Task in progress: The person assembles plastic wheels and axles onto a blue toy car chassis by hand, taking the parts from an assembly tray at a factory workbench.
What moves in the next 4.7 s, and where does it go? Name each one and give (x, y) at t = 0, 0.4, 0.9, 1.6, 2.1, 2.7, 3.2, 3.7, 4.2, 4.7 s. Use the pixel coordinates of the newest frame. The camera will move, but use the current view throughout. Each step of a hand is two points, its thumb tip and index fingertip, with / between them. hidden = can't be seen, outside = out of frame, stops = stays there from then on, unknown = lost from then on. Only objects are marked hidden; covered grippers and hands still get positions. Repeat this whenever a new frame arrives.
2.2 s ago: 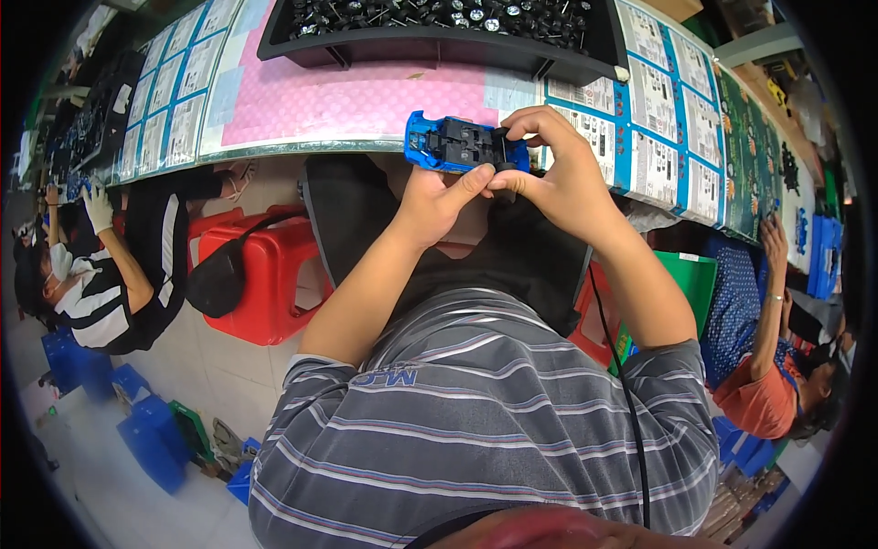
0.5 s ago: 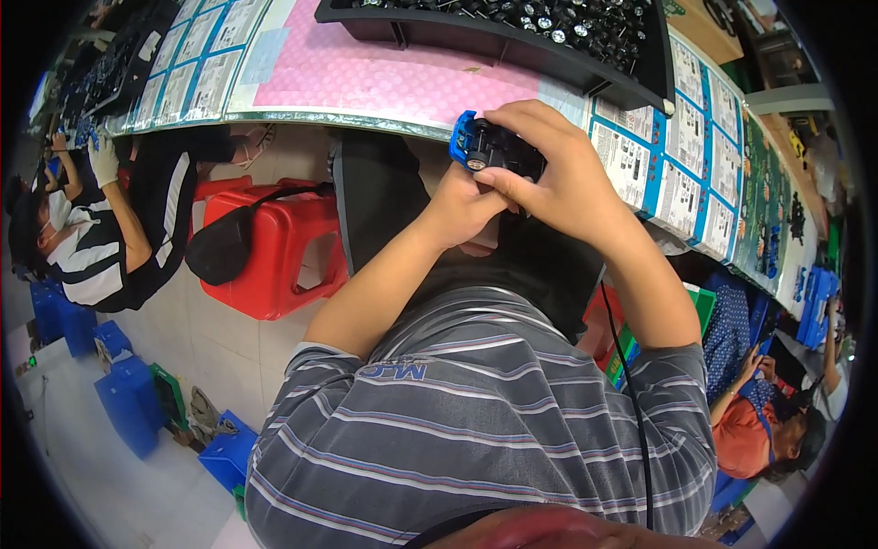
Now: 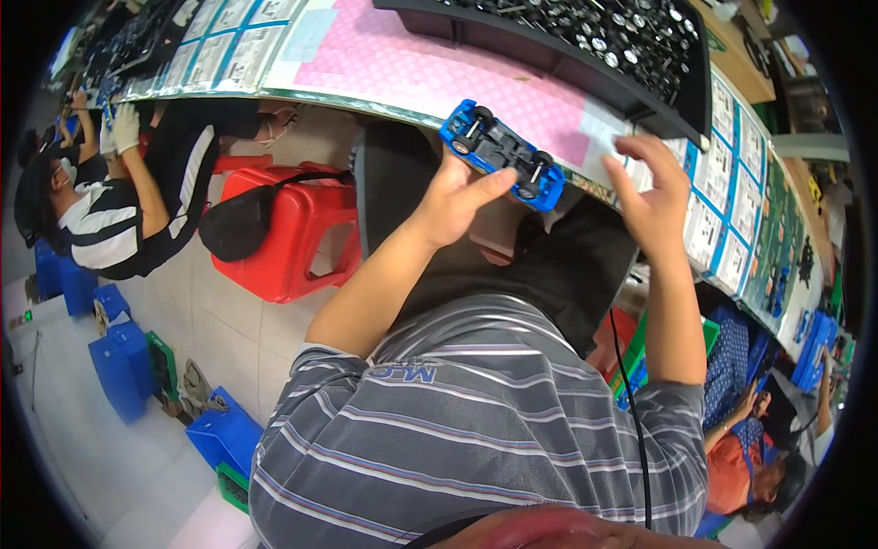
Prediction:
blue toy car chassis: (502, 155) (326, 68) (271, 49) (231, 47) (223, 43) stops
blue toy car chassis: (778, 290) (778, 290) (778, 290) (778, 290) (778, 290) (778, 290) (778, 290) (770, 259) (582, 174) (535, 172)
axle with black wheels: (534, 176) (348, 71) hidden hidden hidden hidden hidden hidden hidden hidden
axle with black wheels: (472, 130) (301, 62) hidden hidden hidden hidden hidden hidden hidden hidden
left hand: (506, 171)/(494, 121) (319, 66)/(319, 49) (258, 40)/(267, 42) (244, 57)/(215, 63) (427, 63)/(410, 41) (486, 89)/(479, 68) (473, 81)/(467, 63) (520, 120)/(516, 103) (582, 183)/(587, 174) (543, 182)/(543, 173)
right hand: (615, 160)/(625, 145) (660, 159)/(662, 156) (661, 162)/(664, 156) (660, 166)/(664, 157) (656, 160)/(660, 152) (645, 163)/(652, 152) (761, 284)/(774, 285) (757, 276)/(767, 280) (674, 85)/(680, 72) (661, 74)/(657, 67)

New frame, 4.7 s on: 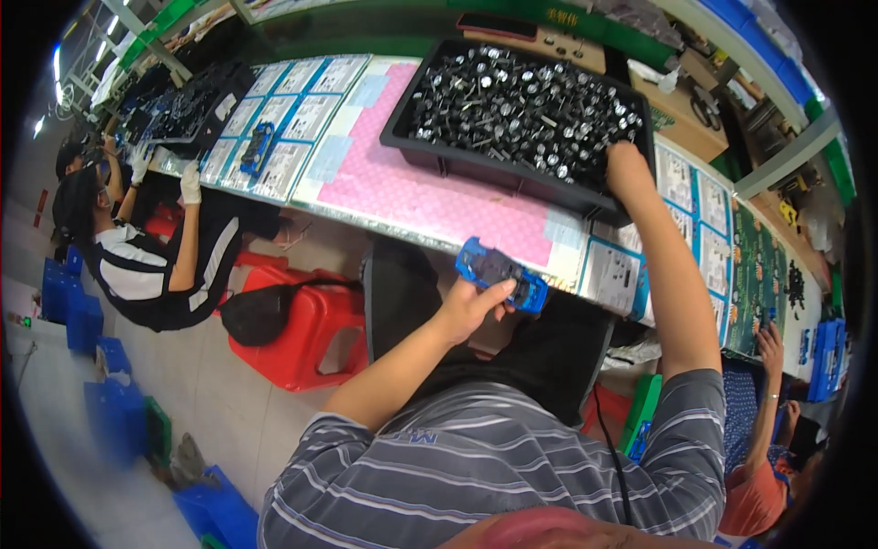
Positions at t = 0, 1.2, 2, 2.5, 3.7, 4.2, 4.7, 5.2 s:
blue toy car chassis: (502, 276) (527, 279) (498, 292) (496, 273) (498, 288) (493, 296) (484, 297) (337, 199)
axle with black wheels: hidden (553, 291) (535, 299) (526, 285) hidden hidden (515, 315) (355, 214)
axle with black wheels: hidden hidden hidden hidden (521, 256) (485, 289) (476, 281) (323, 185)
left hand: (511, 284)/(512, 277) (538, 286)/(539, 280) (524, 302)/(527, 289) (513, 285)/(516, 277) (527, 299)/(524, 295) (529, 323)/(527, 301) (507, 308)/(500, 286) (335, 192)/(333, 190)
right hand: (614, 170)/(612, 165) (557, 314)/(574, 294) (535, 320)/(544, 294) (600, 163)/(605, 152) (521, 290)/(530, 268) (490, 313)/(499, 274) (525, 294)/(537, 268) (590, 241)/(596, 244)

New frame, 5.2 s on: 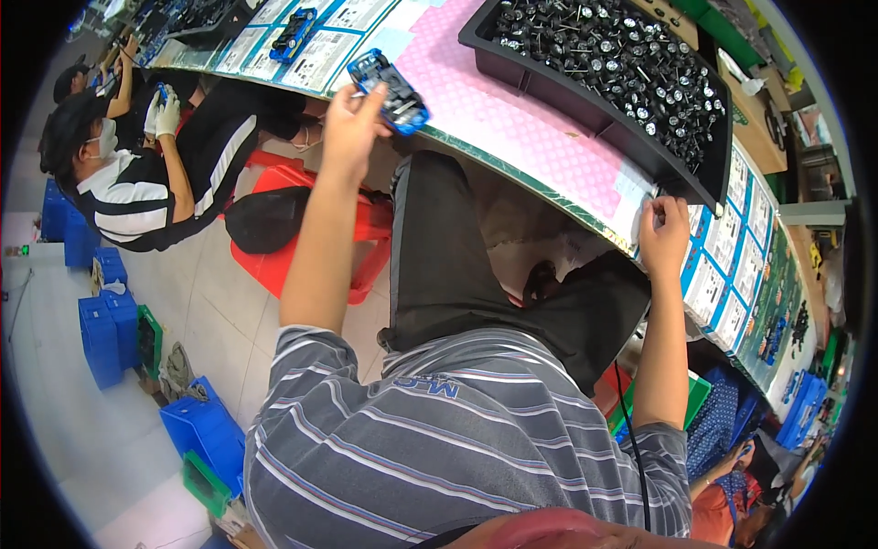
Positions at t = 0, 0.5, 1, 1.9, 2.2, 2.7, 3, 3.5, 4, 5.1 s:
blue toy car chassis: (388, 93) (355, 65) (316, 39) stops
blue toy car chassis: (772, 343) (772, 343) (772, 343) (772, 343) (772, 343) (755, 335) (762, 272) (594, 230) (574, 232) (581, 240)
axle with black wheels: hidden hidden hidden hidden hidden hidden hidden hidden (678, 140) (711, 166)
left hand: (386, 85)/(381, 84) (357, 65)/(340, 73) (319, 51)/(289, 56) (524, 151)/(523, 138) (519, 149)/(521, 138) (515, 150)/(518, 139) (592, 211)/(591, 191) (606, 234)/(601, 211) (584, 233)/(579, 217) (591, 248)/(587, 221)
right hand: (653, 203)/(657, 208) (653, 207)/(658, 212) (654, 208)/(659, 213) (682, 277)/(684, 277) (780, 335)/(778, 338) (766, 336)/(770, 342) (754, 297)/(766, 289) (692, 146)/(698, 135) (673, 144)/(685, 136) (709, 164)/(713, 156)

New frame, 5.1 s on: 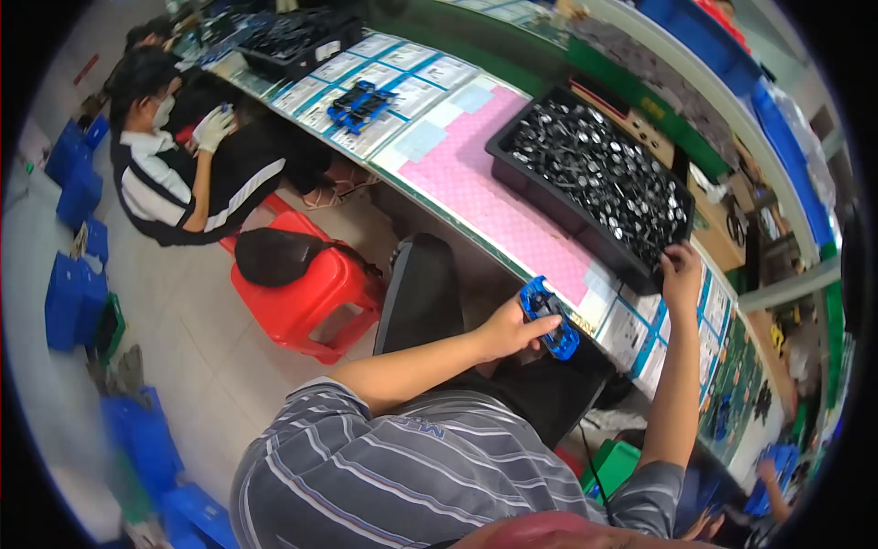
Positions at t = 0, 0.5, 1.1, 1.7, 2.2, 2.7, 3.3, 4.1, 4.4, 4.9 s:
blue toy car chassis: (549, 318) (552, 312) (569, 308) (566, 305) (558, 307) (555, 298) (557, 305) (503, 242) (507, 249) (534, 264)
axle with black wheels: (667, 261) (624, 300) (574, 325) (571, 325) (563, 328) (564, 320) (544, 295) (516, 261) (517, 269) (521, 276)
axle with black wheels: hidden hidden hidden hidden hidden (600, 271) (545, 302) (481, 220) (485, 227) (524, 251)
left hand: (557, 322)/(556, 303) (545, 318)/(549, 306) (559, 314)/(558, 295) (557, 311)/(557, 294) (550, 311)/(551, 306) (554, 307)/(552, 302) (556, 334)/(555, 302) (475, 222)/(499, 230) (482, 232)/(500, 233) (523, 277)/(526, 259)
right hand: (665, 260)/(669, 253) (613, 317)/(635, 299) (565, 345)/(589, 316) (577, 347)/(606, 314) (654, 243)/(654, 231) (596, 288)/(608, 280) (545, 327)/(562, 286) (607, 296)/(612, 292) (605, 296)/(609, 293) (520, 261)/(535, 240)

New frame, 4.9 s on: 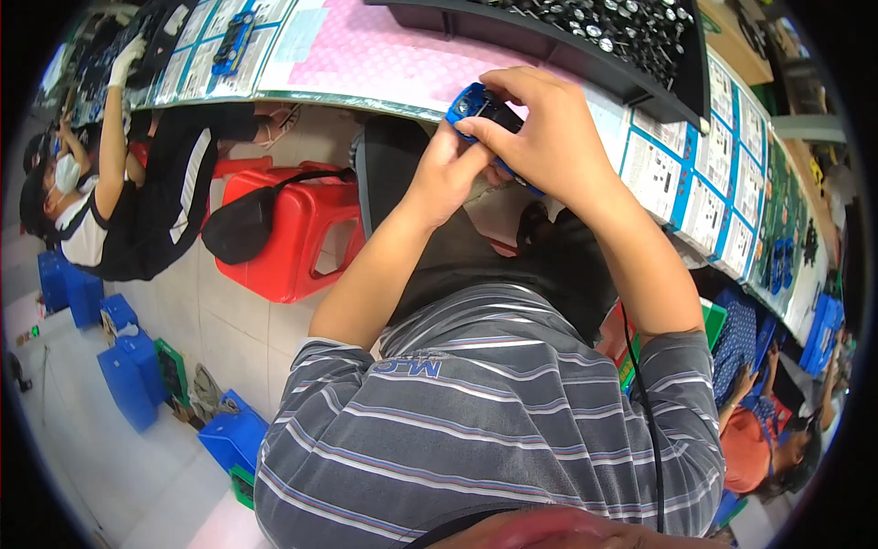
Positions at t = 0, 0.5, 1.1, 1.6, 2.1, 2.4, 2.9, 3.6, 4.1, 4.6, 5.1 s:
blue toy car chassis: (494, 126) (463, 122) (307, 57) (289, 45) (258, 37) stops
blue toy car chassis: (777, 265) (777, 265) (777, 265) (777, 265) (777, 265) (777, 265) (776, 277) (517, 162) (521, 166) (523, 170) (541, 177)
axle with black wheels: (479, 108) (434, 101) hidden hidden hidden hidden hidden hidden hidden hidden hidden
axle with black wheels: hidden hidden hidden hidden hidden hidden hidden hidden (636, 53) (671, 94) (617, 175)
left hand: (494, 139)/(493, 111) (457, 122)/(455, 104) (296, 50)/(298, 60) (307, 67)/(270, 70) (262, 67)/(229, 75) (305, 115)/(283, 110) (468, 122)/(458, 109) (533, 172)/(535, 159) (540, 177)/(540, 170) (541, 180)/(540, 175) (557, 186)/(557, 182)
right hand: (476, 124)/(491, 86) (547, 94)/(556, 79) (657, 124)/(660, 123) (661, 125)/(662, 124) (639, 133)/(645, 121) (690, 195)/(706, 184) (761, 266)/(776, 261) (649, 52)/(657, 42) (635, 50)/(645, 50) (682, 90)/(680, 84) (616, 198)/(627, 158)

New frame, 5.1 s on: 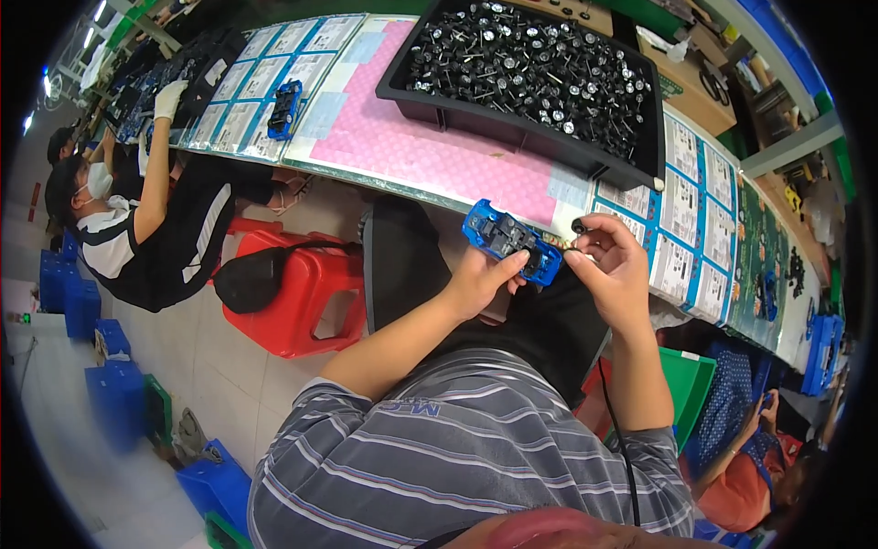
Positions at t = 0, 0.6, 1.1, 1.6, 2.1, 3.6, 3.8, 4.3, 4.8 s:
blue toy car chassis: (512, 243) (511, 243) (506, 236) (505, 239) (508, 238) (496, 233) (495, 232) (507, 239) (484, 235)
axle with black wheels: (576, 236) (540, 254) (534, 249) (533, 253) (537, 252) hidden hidden hidden hidden
axle with black wheels: hidden hidden hidden hidden (621, 128) (481, 227) (481, 226) (494, 235) (469, 217)
left hand: (526, 251)/(528, 248) (524, 254)/(526, 241) (520, 245)/(524, 238) (520, 246)/(524, 244) (523, 245)/(526, 244) (516, 270)/(516, 266) (515, 271)/(514, 267) (520, 278)/(526, 264) (495, 244)/(508, 228)
right hand: (575, 255)/(585, 221) (534, 280)/(558, 232) (529, 288)/(554, 227) (592, 127)/(604, 128) (617, 125)/(617, 119) (485, 247)/(497, 208) (487, 250)/(497, 210) (494, 258)/(506, 210) (512, 253)/(530, 209)

